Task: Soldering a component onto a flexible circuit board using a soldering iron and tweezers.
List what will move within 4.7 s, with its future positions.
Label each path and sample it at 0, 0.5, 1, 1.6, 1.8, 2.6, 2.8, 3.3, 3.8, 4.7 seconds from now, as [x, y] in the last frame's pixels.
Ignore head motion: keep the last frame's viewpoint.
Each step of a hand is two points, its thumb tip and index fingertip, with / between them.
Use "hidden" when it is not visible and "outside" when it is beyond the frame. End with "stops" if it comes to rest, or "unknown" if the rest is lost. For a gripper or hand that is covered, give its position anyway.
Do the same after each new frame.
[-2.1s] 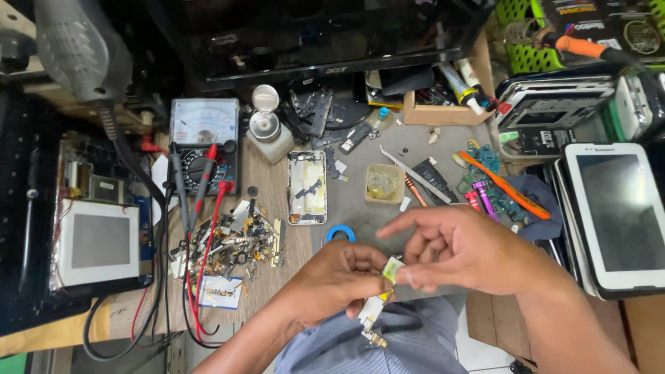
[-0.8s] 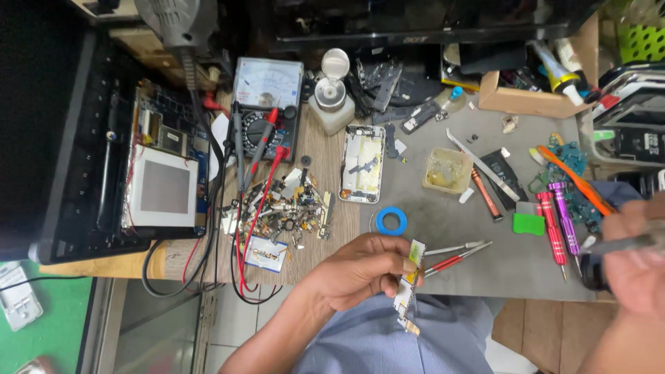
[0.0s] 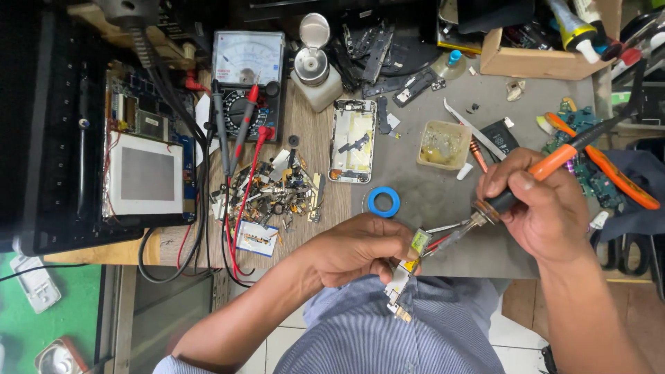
orange-handled soldering iron: [540, 169] [529, 169] [526, 168] [528, 184] [527, 196] [534, 201] [532, 202] [531, 203] stops
left hand: [418, 257]/[411, 259] [421, 258]/[409, 260] [421, 259]/[414, 261] [415, 265]/[414, 266] [416, 266]/[410, 267] [415, 265]/[419, 265] stops
right hand: [514, 177]/[499, 192] [502, 175]/[484, 194] [499, 177]/[483, 195] [500, 204]/[493, 198] [504, 214]/[501, 205] [516, 223]/[506, 210] [514, 224]/[505, 210] stops

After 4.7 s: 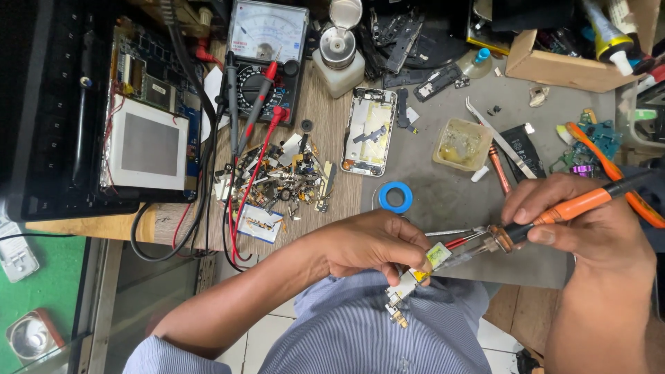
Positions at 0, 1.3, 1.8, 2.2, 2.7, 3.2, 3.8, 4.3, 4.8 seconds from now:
narrow phone circuit board with green label: [409, 282] [410, 280] [416, 252] [428, 236] [416, 271] stops
orange-handled soldering iron: [559, 212] [560, 212] [603, 257] [549, 272] [583, 243] [563, 259] [560, 262] [561, 268] [564, 265]
left hand: [428, 268]/[430, 269] [429, 268]/[429, 267] [421, 234]/[425, 232] [418, 220]/[412, 224] [427, 250]/[424, 253] [422, 247]/[412, 248] [419, 245]/[410, 247] [419, 244]/[419, 247] [425, 247]/[426, 254]
right hand: [534, 235]/[525, 219] [533, 233]/[525, 211] [571, 262]/[573, 239] [524, 260]/[536, 239] [561, 246]/[549, 229] [536, 267]/[529, 250] [530, 267]/[526, 252] [527, 277]/[527, 267] [532, 271]/[527, 254]

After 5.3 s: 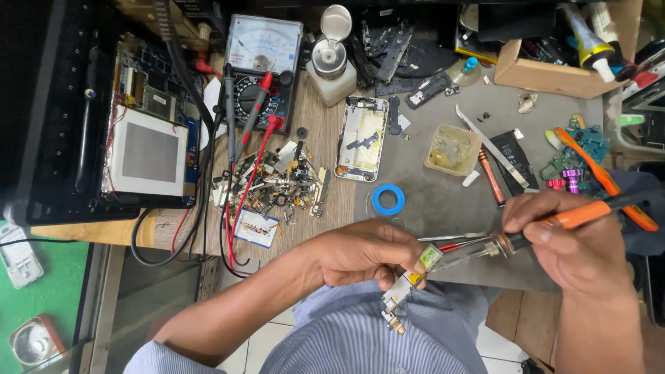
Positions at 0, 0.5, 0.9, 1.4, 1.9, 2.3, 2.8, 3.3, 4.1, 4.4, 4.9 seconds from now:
orange-handled soldering iron: [563, 220] [548, 205] [548, 203] [543, 200] [541, 198] [540, 198] [541, 200] [542, 199] [546, 200] [553, 206] [551, 208]
right hand: [530, 229]/[518, 225] [513, 216]/[501, 217] [512, 212]/[502, 215] [506, 210]/[499, 214] [502, 207]/[495, 213] [502, 208]/[495, 213] [503, 210]/[495, 212] [502, 209]/[495, 211] [503, 199]/[504, 210] [510, 203]/[511, 215] [509, 205]/[521, 233]

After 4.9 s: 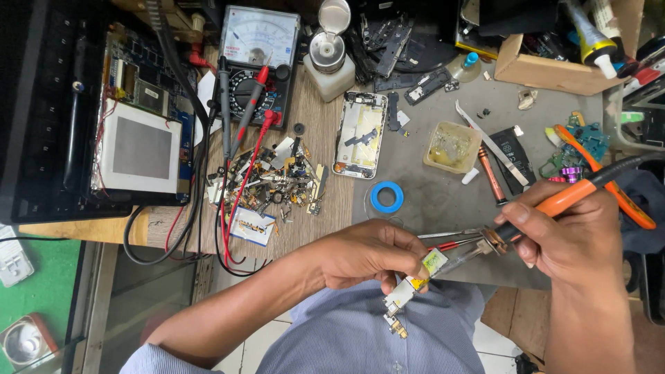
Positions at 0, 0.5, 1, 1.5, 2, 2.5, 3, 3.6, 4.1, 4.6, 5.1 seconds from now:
narrow phone circuit board with green label: [407, 289] [409, 290] [412, 289] [413, 290] [417, 294] [425, 296] [419, 292] stops
orange-handled soldering iron: [552, 206] [552, 208] [556, 211] [555, 211] [556, 214] [552, 213] [603, 235] [578, 250] stops
left hand: [424, 274]/[422, 275] [425, 277]/[427, 277] [428, 274]/[432, 273] [428, 275]/[434, 274] [432, 281]/[436, 278] [436, 288]/[439, 283] [434, 278]/[441, 274] [432, 278]/[437, 277] [430, 278]/[437, 277] stops
right hand: [510, 203]/[521, 231] [511, 204]/[511, 218] [520, 205]/[517, 225] [520, 200]/[528, 236] [521, 204]/[534, 237] [519, 201]/[523, 230] [573, 236]/[548, 231] [545, 265]/[532, 249] [539, 270]/[532, 250] [544, 266]/[534, 249] [538, 268]/[532, 249]

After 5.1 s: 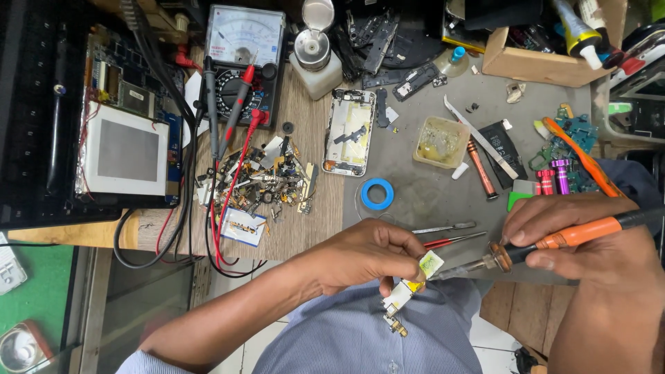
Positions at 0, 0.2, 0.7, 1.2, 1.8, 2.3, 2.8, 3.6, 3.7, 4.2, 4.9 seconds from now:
narrow phone circuit board with green label: [406, 291] [405, 291] [405, 292] [406, 292] [407, 293] [407, 294] [407, 294] [400, 284] [401, 284] [436, 319] [411, 267]
orange-handled soldering iron: [566, 238] [565, 238] [565, 239] [562, 238] [561, 238] [560, 238] [559, 238] [656, 205] [656, 202] [655, 200] [638, 186]
left hand: [416, 276]/[428, 275] [416, 278]/[426, 278] [420, 280]/[426, 280] [420, 279]/[429, 279] [420, 279]/[427, 281] [420, 279]/[427, 281] [419, 282]/[428, 283] [416, 269]/[402, 265] [416, 270]/[403, 264] [430, 334]/[439, 300] [409, 261]/[430, 233]
right hand: [527, 261]/[520, 241] [528, 264]/[518, 241] [536, 272]/[515, 242] [532, 269]/[515, 242] [530, 269]/[513, 242] [528, 267]/[515, 241] [527, 266]/[513, 242] [650, 213]/[620, 198] [642, 182]/[606, 200] [642, 208]/[628, 172] [621, 185]/[617, 160]

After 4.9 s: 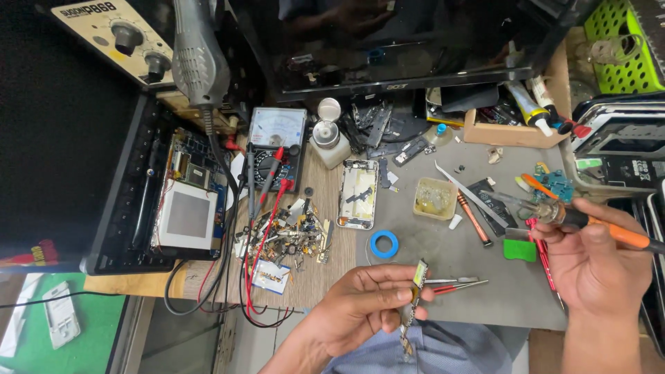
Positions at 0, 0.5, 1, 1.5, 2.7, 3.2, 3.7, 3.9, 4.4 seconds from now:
narrow phone circuit board with green label: [412, 304] [408, 306] [416, 293] [436, 297] [445, 300] [443, 290] [435, 299] stops
orange-handled soldering iron: [608, 229] [605, 230] [593, 273] [544, 289] [550, 307] [553, 306] [549, 309] [548, 308] [551, 303]
left hand: [408, 298]/[427, 274] [407, 297]/[419, 264] [414, 295]/[420, 272] [439, 299]/[446, 278] [450, 304]/[460, 280] [449, 284]/[445, 277] [449, 286]/[442, 285] [449, 285]/[442, 283] [446, 282]/[450, 283]
right hand: [592, 228]/[586, 207] [587, 230]/[586, 211] [530, 291]/[562, 260] [479, 300]/[501, 279] [489, 293]/[488, 272] [483, 295]/[497, 280] [473, 295]/[493, 284] [473, 296]/[493, 286] [472, 293]/[497, 275]

